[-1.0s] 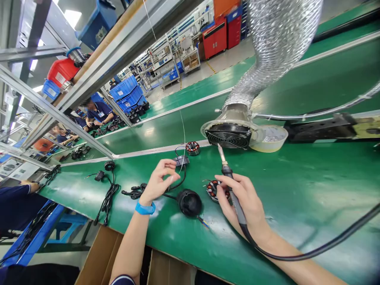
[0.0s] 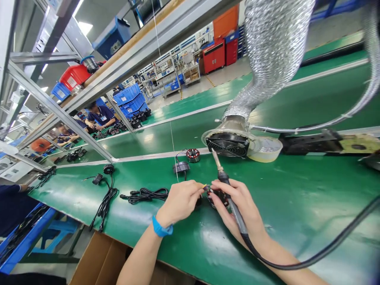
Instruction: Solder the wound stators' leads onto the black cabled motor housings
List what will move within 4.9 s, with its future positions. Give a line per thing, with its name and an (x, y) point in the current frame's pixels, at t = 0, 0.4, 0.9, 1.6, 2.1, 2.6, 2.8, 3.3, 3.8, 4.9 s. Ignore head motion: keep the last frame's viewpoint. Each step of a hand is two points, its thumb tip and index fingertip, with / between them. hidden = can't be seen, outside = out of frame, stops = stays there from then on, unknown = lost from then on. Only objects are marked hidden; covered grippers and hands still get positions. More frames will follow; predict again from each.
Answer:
soldering iron: (232, 203) (233, 198) (230, 197) (228, 204) (225, 202) (253, 188) (252, 195) (249, 196) (249, 198) (253, 195)
black motor housing with cable: (194, 203) (194, 208) (192, 208) (192, 214) (188, 215) (184, 210) stops
thin solder wire: (173, 142) (179, 141) (180, 143) (180, 143) (180, 142) (177, 141) (179, 140) (182, 142) stops
left hand: (203, 191)/(204, 195) (211, 198)/(211, 202) (211, 196)/(209, 197) (210, 203)/(205, 208) (205, 195)/(201, 198) (199, 189)/(198, 192) (200, 190)/(198, 193) (201, 189)/(200, 192) stops
right hand: (215, 194)/(212, 182) (216, 189)/(214, 180) (211, 191)/(212, 184) (209, 197)/(206, 189) (209, 192)/(207, 185) (228, 178)/(221, 181) (229, 182)/(222, 188) (229, 186)/(221, 190) (227, 187)/(220, 193) (231, 184)/(224, 189)

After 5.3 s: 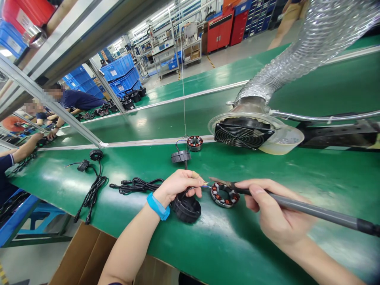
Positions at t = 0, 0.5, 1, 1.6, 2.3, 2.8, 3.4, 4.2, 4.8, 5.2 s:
soldering iron: (283, 201) (235, 191) (232, 192) (233, 190) (258, 195) (293, 223) (303, 213) (244, 197) (227, 195) (229, 200)
copper-wound stator: (224, 195) (222, 193) (220, 193) (219, 192) (225, 195) (225, 195) (225, 195) (223, 196) (219, 194) (218, 200)
black motor housing with cable: (186, 207) (188, 209) (189, 210) (188, 208) (189, 211) (190, 211) (190, 211) (189, 212) (193, 212) (190, 217)
thin solder wire: (185, 127) (188, 126) (193, 126) (187, 125) (190, 124) (190, 125) (190, 124) (190, 123) (194, 107) (187, 114)
left hand: (209, 184)/(204, 186) (209, 185)/(204, 189) (211, 187)/(205, 190) (206, 184)/(202, 188) (210, 188)/(205, 193) (210, 187)/(205, 192) (210, 187)/(205, 192) (213, 186)/(204, 191) (223, 193)/(207, 196) (218, 195)/(206, 195)
right hand: (249, 183)/(237, 187) (216, 181)/(209, 169) (215, 183)/(207, 173) (214, 184)/(209, 172) (231, 180)/(227, 172) (255, 195)/(241, 202) (262, 187)/(248, 194) (224, 184)/(218, 173) (220, 191)/(208, 178) (220, 193)/(209, 182)

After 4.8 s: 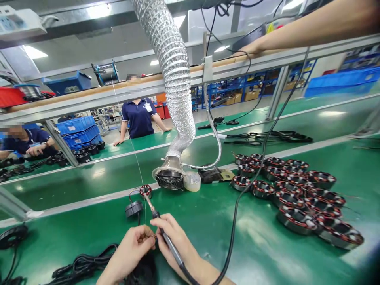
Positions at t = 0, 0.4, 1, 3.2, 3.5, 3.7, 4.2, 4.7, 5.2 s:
soldering iron: (166, 237) (167, 242) (177, 243) (200, 257) (201, 251) (200, 248) (178, 238) (171, 230) (174, 231)
copper-wound stator: (161, 239) (161, 245) (167, 240) (164, 237) (164, 237) (164, 237) (164, 237) (165, 232) (166, 231)
black motor housing with cable: (141, 272) (139, 280) (144, 274) (135, 275) (136, 274) (136, 274) (136, 275) (130, 273) (138, 270)
thin solder wire: (138, 166) (134, 171) (134, 174) (139, 180) (139, 180) (139, 180) (138, 180) (132, 172) (132, 171)
left hand: (162, 236)/(154, 246) (159, 240)/(154, 246) (159, 235)/(152, 244) (157, 239)/(154, 249) (158, 238)/(154, 250) (157, 239)/(154, 250) (157, 239)/(154, 248) (152, 236)/(146, 245) (158, 234)/(154, 245)
right hand: (162, 235)/(151, 224) (162, 238)/(151, 228) (169, 241)/(160, 230) (183, 245)/(177, 250) (188, 240)/(181, 244) (187, 238)/(181, 241) (165, 238)/(164, 217) (162, 238)/(159, 219) (163, 237)/(159, 218)

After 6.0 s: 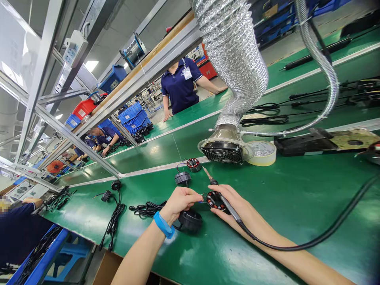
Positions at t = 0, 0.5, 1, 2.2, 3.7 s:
soldering iron: (226, 203) (226, 204) (226, 203) (237, 200) (240, 202)
copper-wound stator: (217, 201) (217, 202) (217, 202) (200, 176) (204, 175)
black motor housing with cable: (189, 220) (189, 221) (191, 222) (185, 189) (188, 190)
thin solder wire: (177, 146) (176, 147) (175, 149) (185, 148) (191, 145)
left hand: (206, 197)/(200, 202) (205, 194)/(199, 202) (206, 196)/(201, 201) (175, 160)/(176, 165) (195, 173)/(198, 169)
right hand: (214, 205)/(207, 188) (215, 205)/(208, 189) (215, 205)/(208, 189) (224, 194)/(218, 180) (231, 194)/(222, 180)

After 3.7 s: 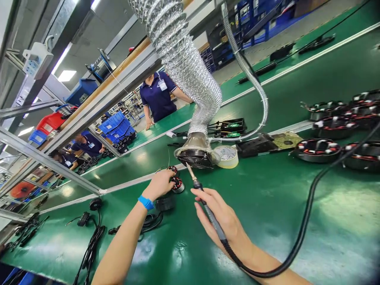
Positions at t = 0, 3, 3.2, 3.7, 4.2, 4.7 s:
soldering iron: (208, 211) hidden (207, 209) (297, 207) outside outside
copper-wound stator: (177, 185) (100, 183) stops
black motor housing with cable: (163, 203) (90, 193) stops
black motor housing with cable: (93, 223) (84, 228) (95, 225) (156, 248) (164, 253) (170, 244)
left hand: (173, 182)/(176, 178) (108, 220)/(101, 226) (117, 222)/(116, 224) (138, 250)/(143, 246) (142, 246)/(149, 236) (166, 180)/(164, 171)

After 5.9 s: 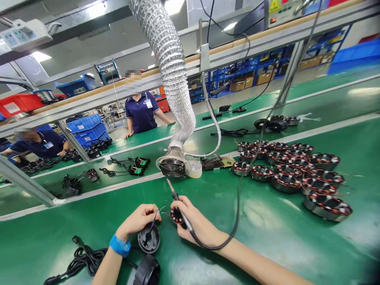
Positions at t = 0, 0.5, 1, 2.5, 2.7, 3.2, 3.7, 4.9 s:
soldering iron: (183, 215) (170, 208) (171, 206) (172, 207) (172, 207) (173, 203) (173, 204) (168, 203)
black motor housing with cable: (148, 243) (150, 236) (151, 233) (147, 238) (147, 238) (147, 240) (147, 240) (143, 233)
copper-wound stator: (178, 215) (166, 211) (165, 208) (164, 208) (163, 207) (164, 203) (165, 203) (162, 203)
thin solder wire: (133, 174) (134, 168) (133, 159) (141, 170) (138, 170) (143, 167) (141, 166) (148, 163)
left hand: (161, 214)/(157, 220) (161, 199)/(159, 207) (160, 205)/(153, 211) (158, 203)/(159, 210) (159, 210)/(156, 216) (159, 215)/(158, 216) (160, 204)/(161, 212) (157, 208)/(157, 219)
right hand: (183, 225)/(171, 211) (165, 223)/(161, 208) (168, 219)/(160, 207) (163, 214)/(160, 205) (163, 213)/(160, 204) (163, 209)/(162, 199) (163, 209)/(161, 200) (157, 203)/(157, 196)

